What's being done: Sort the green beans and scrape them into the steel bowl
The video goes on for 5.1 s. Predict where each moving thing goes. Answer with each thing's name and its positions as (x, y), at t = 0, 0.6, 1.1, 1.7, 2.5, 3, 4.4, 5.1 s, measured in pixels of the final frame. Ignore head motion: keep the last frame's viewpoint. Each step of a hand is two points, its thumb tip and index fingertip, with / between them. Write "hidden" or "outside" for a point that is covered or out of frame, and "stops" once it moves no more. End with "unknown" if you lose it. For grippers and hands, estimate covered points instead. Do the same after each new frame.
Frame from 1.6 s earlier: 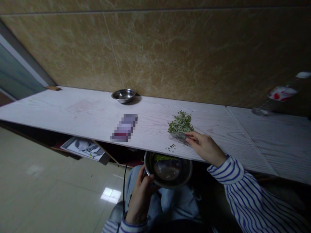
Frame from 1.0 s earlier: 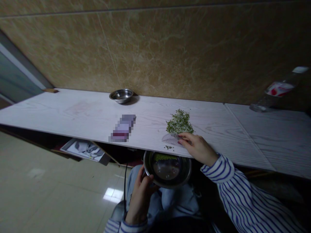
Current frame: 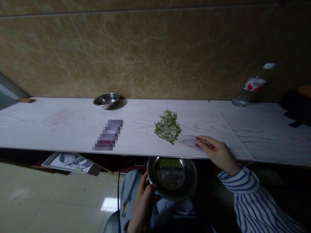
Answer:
clear plastic protractor scraper: (189, 141) (173, 135) (176, 127) (177, 127) (188, 132) (189, 133) (192, 141) (190, 138)
left hand: (154, 181)/(151, 168) (154, 179)/(151, 168) (157, 175)/(152, 163) (160, 176)/(155, 164) (157, 177)/(154, 166) stops
right hand: (198, 143)/(195, 138) (182, 134)/(177, 131) (183, 127)/(179, 124) (186, 127)/(180, 124) (195, 134)/(192, 129) (197, 135)/(194, 130) (199, 141)/(197, 137) (198, 139)/(195, 135)

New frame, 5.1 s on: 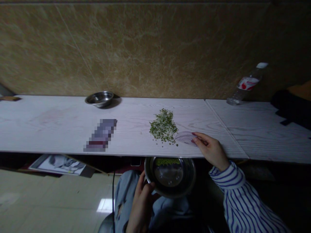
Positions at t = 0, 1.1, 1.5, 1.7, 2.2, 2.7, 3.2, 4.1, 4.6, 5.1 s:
clear plastic protractor scraper: (186, 137) (181, 137) (181, 137) (179, 138) (180, 139) (185, 143) (181, 142) (175, 139) stops
right hand: (193, 138)/(191, 134) (189, 138)/(185, 133) (189, 138)/(185, 133) (187, 139)/(183, 134) (189, 140)/(185, 135) (194, 144)/(191, 139) (191, 143)/(188, 138) (184, 140)/(180, 135) stops

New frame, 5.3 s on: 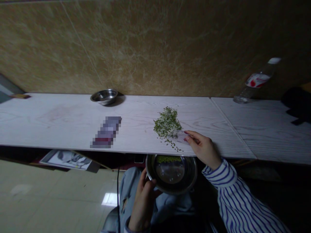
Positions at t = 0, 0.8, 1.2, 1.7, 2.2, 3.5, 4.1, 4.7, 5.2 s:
large steel bowl: (172, 173) (171, 172) (171, 173) (171, 173) (168, 172) (166, 171) stops
clear plastic protractor scraper: (178, 137) (186, 141) (182, 139) (175, 138) (176, 137) (173, 134) (172, 134) (170, 134) (172, 132)
right hand: (186, 137)/(182, 132) (196, 142)/(193, 137) (191, 140)/(188, 135) (185, 139)/(181, 135) (184, 138)/(180, 133) (182, 136)/(178, 132) (180, 136)/(176, 131) stops

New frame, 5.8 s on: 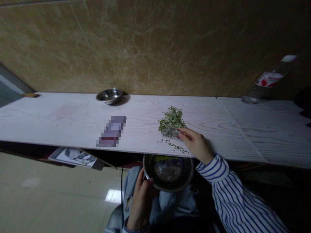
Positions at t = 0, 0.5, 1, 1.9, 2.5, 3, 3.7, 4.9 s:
large steel bowl: (168, 171) (163, 170) (165, 172) (178, 176) (170, 179) (165, 182) (168, 174) (170, 171)
clear plastic protractor scraper: (172, 133) (165, 135) (165, 145) (181, 147) (172, 145) (178, 147) (188, 142) (178, 122)
left hand: (153, 176)/(148, 163) (148, 175)/(146, 164) (148, 175)/(146, 164) (162, 183)/(158, 170) (152, 187)/(149, 172) (148, 185)/(143, 173) (151, 173)/(148, 166) (154, 168)/(151, 163)
right hand: (180, 135)/(175, 130) (174, 134)/(168, 131) (174, 140)/(168, 138) (191, 150)/(187, 144) (181, 146)/(176, 140) (189, 148)/(184, 143) (197, 141)/(195, 140) (185, 120)/(183, 120)

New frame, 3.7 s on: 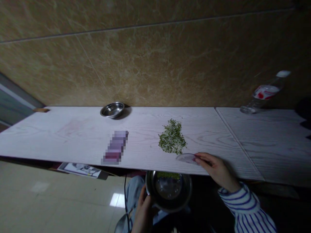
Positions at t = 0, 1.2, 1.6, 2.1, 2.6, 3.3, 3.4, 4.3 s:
clear plastic protractor scraper: (187, 159) (177, 137) (180, 127) (170, 124) (170, 129) (172, 135) (172, 136) (160, 125)
left hand: (152, 188)/(149, 179) (155, 183)/(152, 176) (155, 183)/(151, 176) (154, 182)/(151, 175) (154, 184)/(151, 176) stops
right hand: (195, 158)/(193, 156) (183, 136)/(182, 134) (185, 127)/(185, 126) (176, 124)/(175, 123) (176, 129)/(173, 127) (179, 134)/(175, 132) (179, 135)/(175, 133) (166, 122)/(163, 121)

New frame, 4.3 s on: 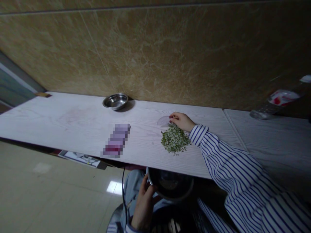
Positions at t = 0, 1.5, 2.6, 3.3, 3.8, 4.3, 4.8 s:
large steel bowl: (170, 183) (169, 180) (173, 183) (173, 186) (173, 188) (177, 189) (177, 190)
clear plastic protractor scraper: (164, 122) (164, 144) (176, 152) (200, 151) (197, 151) (196, 156) (194, 155)
left hand: (155, 183)/(150, 172) (154, 181)/(151, 170) (160, 188)/(155, 177) (159, 191)/(156, 178) (159, 195)/(156, 181) (162, 194)/(158, 180) (163, 196)/(160, 183)
right hand: (170, 120)/(167, 119) (168, 140)/(167, 140) (181, 149)/(178, 147) (210, 154)/(206, 149) (207, 155)/(203, 149) (205, 159)/(202, 153) (203, 158)/(200, 153)

